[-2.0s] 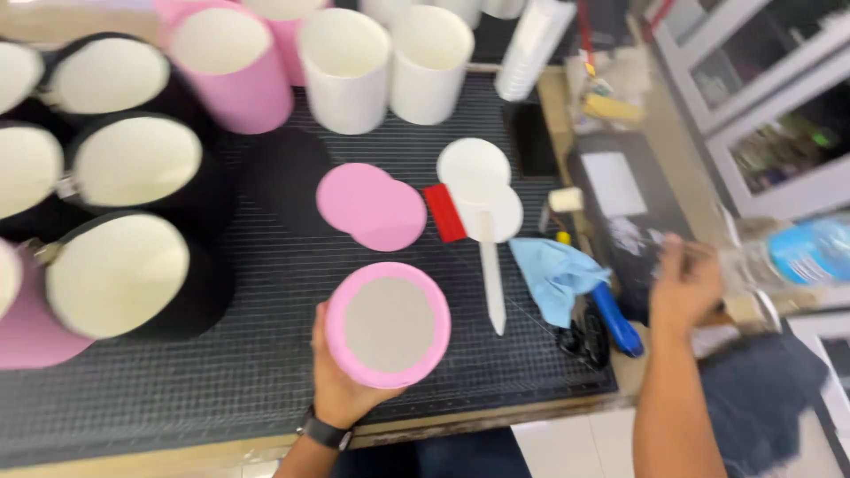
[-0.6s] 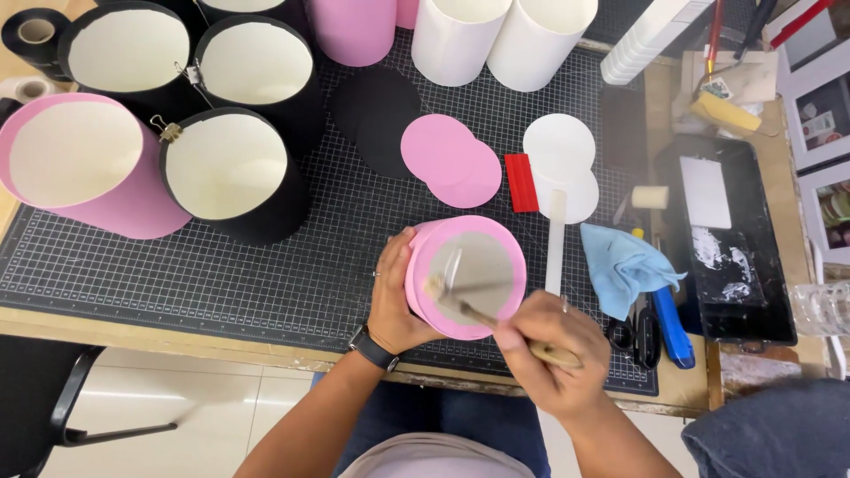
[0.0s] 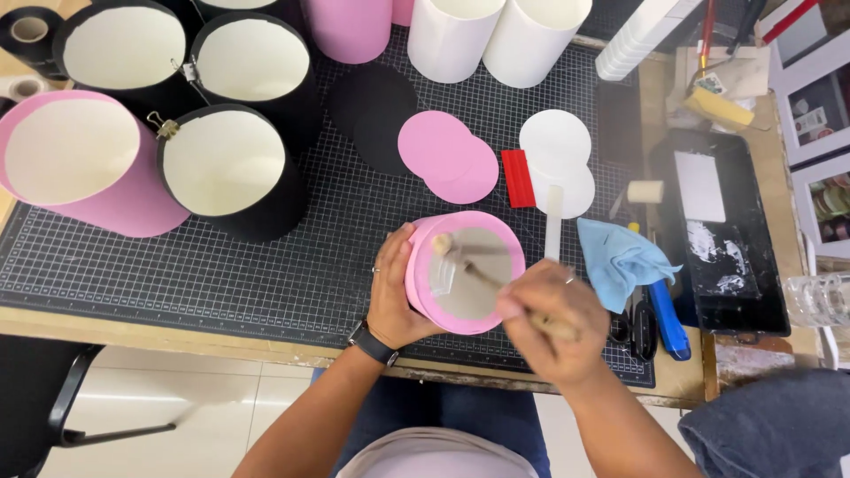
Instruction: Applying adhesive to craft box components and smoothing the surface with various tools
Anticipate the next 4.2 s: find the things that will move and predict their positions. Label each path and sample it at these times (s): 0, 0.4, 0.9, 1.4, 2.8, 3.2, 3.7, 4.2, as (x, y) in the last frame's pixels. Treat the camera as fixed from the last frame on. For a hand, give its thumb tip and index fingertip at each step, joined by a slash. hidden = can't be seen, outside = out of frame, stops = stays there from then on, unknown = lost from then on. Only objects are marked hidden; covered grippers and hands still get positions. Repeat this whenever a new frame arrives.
pink cylindrical box: (464, 272) (462, 274) (463, 275) (465, 271) (490, 242) (490, 242) (485, 205) (459, 257)
wooden glue brush: (507, 289) (492, 314) (519, 289) (498, 322) (578, 315) (606, 200) (546, 147) (705, 190)
left hand: (471, 323)/(409, 244) (471, 323)/(409, 245) (470, 322)/(411, 247) (466, 320)/(408, 247) (465, 305)/(411, 241) (430, 257)/(412, 205) (426, 205)/(416, 189) (408, 221)/(423, 222)
right hand: (507, 302)/(498, 304) (497, 316)/(488, 322) (521, 306)/(509, 302) (501, 341)/(505, 335) (586, 311)/(573, 320) (662, 221)/(640, 214) (582, 169)/(566, 161) (765, 222)/(739, 208)

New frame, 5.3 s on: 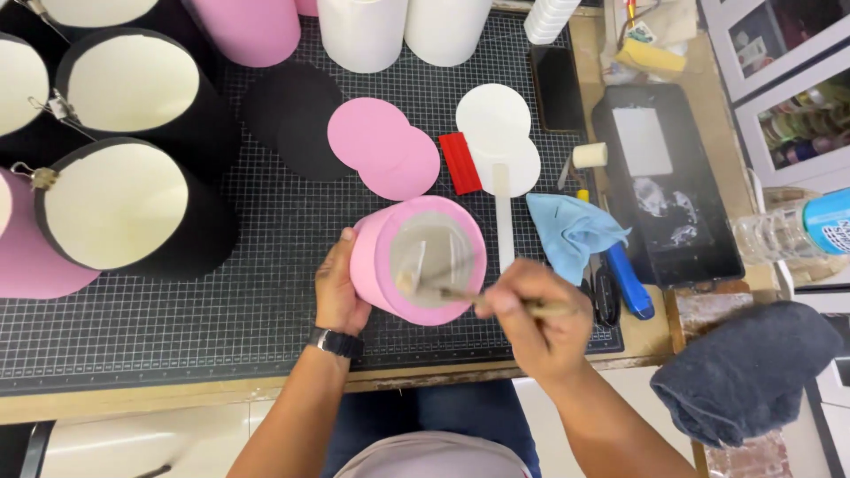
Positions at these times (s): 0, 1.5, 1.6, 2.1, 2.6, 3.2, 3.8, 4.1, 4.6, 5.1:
wooden glue brush: (487, 297) (490, 269) (472, 272) (460, 339) (517, 303) (510, 314) (512, 283) (525, 277) (527, 330) (490, 293)
right hand: (503, 289)/(495, 298) (499, 262)/(485, 273) (485, 275)/(474, 288) (464, 342)/(467, 343) (521, 300)/(521, 314) (510, 293)/(513, 314) (519, 277)/(519, 294) (538, 271)/(532, 288) (534, 310)/(528, 329) (503, 294)/(484, 302)

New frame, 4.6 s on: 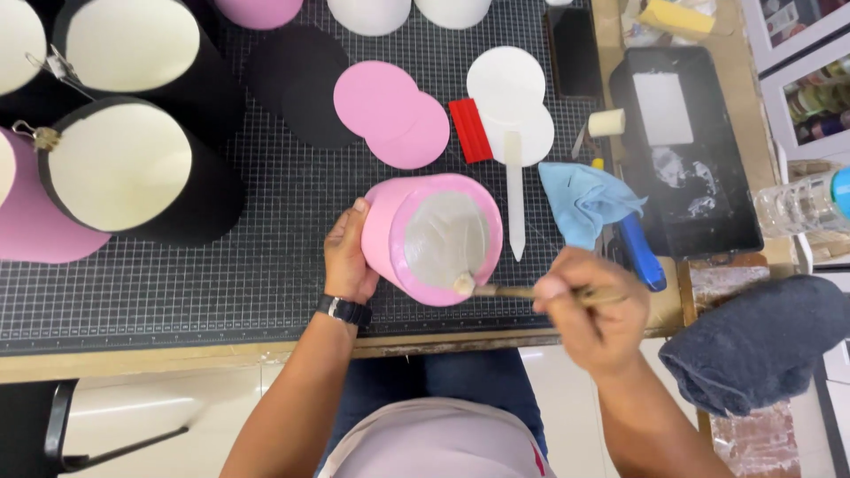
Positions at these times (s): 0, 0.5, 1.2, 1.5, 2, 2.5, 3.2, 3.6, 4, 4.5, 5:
wooden glue brush: (538, 292) (505, 252) (497, 289) (513, 313) (496, 311) (523, 310) (532, 317) (565, 271) (563, 288) (558, 279) (547, 253)
right hand: (546, 272)/(539, 292) (515, 253)/(496, 262) (497, 308)/(495, 305) (510, 319)/(514, 318) (503, 321)/(488, 322) (541, 310)/(522, 321) (536, 325)/(525, 331) (575, 282)/(559, 294) (572, 291)/(554, 301) (571, 281)/(553, 295) (552, 280)/(538, 276)

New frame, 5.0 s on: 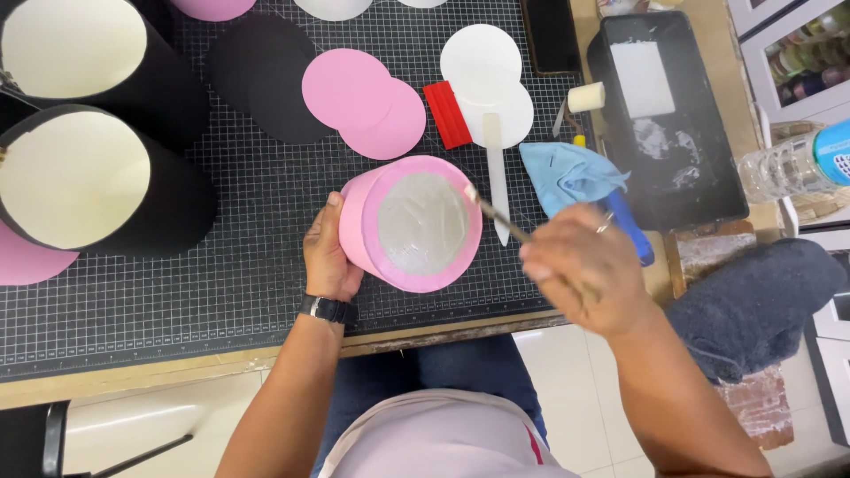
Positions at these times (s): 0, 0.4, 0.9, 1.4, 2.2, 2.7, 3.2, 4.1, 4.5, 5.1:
pink cylindrical box: (412, 223) (412, 229) (409, 227) (408, 220) (374, 256) stops
wooden glue brush: (529, 242) (488, 318) (461, 253) (539, 259) (676, 196) stops
pink paper disc: (347, 89) (347, 89) (347, 89) (347, 89) (353, 88) (346, 70) (395, 191) (415, 237) (398, 245) (393, 247)
left hand: (337, 198)/(349, 208) (337, 200)/(345, 217) (335, 202)/(347, 212) (334, 203)/(350, 205) (361, 111)/(302, 56) (345, 79)/(330, 66) (334, 216)/(340, 198) (307, 264)/(310, 232) (332, 272)/(315, 231) (339, 269)/(316, 232)
right hand: (533, 270)/(520, 266) (504, 337)/(491, 326) (473, 299)/(465, 296) (603, 290)/(577, 287) (678, 213)/(689, 197) (600, 178)/(599, 165) (460, 202)/(457, 180) (449, 228)/(448, 219) (437, 235)/(437, 221) (430, 237)/(431, 224)

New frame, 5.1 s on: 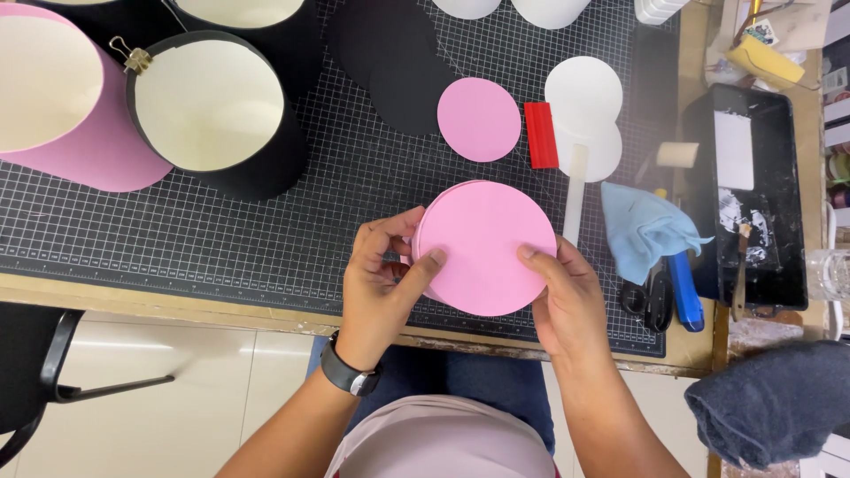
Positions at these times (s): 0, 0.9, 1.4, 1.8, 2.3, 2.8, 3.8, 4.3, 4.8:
left hand: (439, 257)/(420, 215) (447, 263)/(421, 216) (447, 263)/(422, 218) (445, 263)/(420, 216) (444, 262)/(420, 216) (442, 261)/(420, 217) (457, 224)/(445, 193) stops
right hand: (523, 249)/(524, 236) (518, 248)/(525, 249) (512, 252)/(531, 257) (502, 255)/(535, 235) (497, 260)/(533, 228) (495, 261)/(531, 225) (496, 260)/(530, 204) (509, 241)/(531, 205) (523, 213)/(526, 221)

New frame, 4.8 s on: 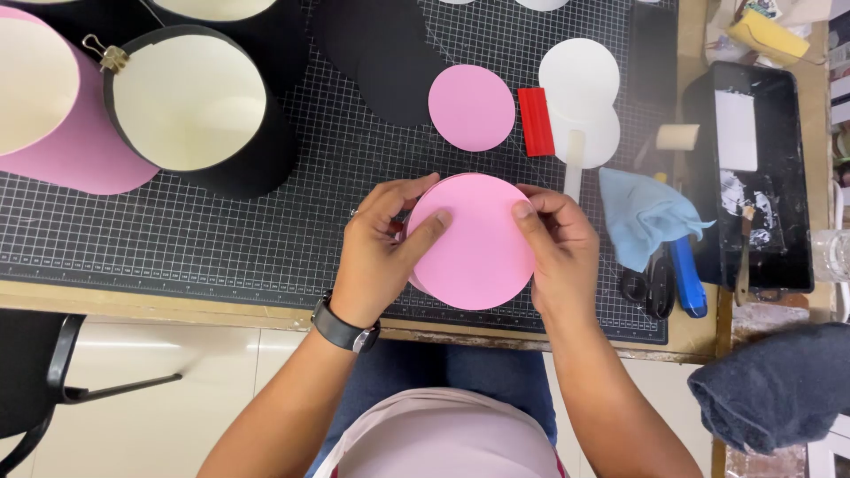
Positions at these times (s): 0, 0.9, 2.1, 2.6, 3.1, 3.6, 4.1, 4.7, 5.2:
pink paper disc: (473, 242) (470, 242) (485, 248) (485, 248) (473, 246) (468, 255) (476, 262) (467, 262) (475, 270)
light blue cloth: (645, 215) (645, 215) (645, 215) (633, 210) (513, 231) (461, 204) (498, 219) (529, 258) (483, 221)
left hand: (444, 215)/(436, 184) (442, 215)/(435, 183) (505, 255)/(521, 200) (521, 278)/(537, 239) (471, 242)/(403, 158) (465, 238)/(369, 157) (472, 246)/(384, 154) (459, 273)/(367, 202) (469, 273)/(391, 168)
right hand: (516, 203)/(520, 211) (508, 204)/(521, 210) (565, 219)/(568, 213) (634, 205)/(655, 201) (522, 222)/(525, 194) (447, 187)/(451, 178) (485, 199)/(490, 193) (527, 238)/(532, 241) (479, 200)/(478, 188)

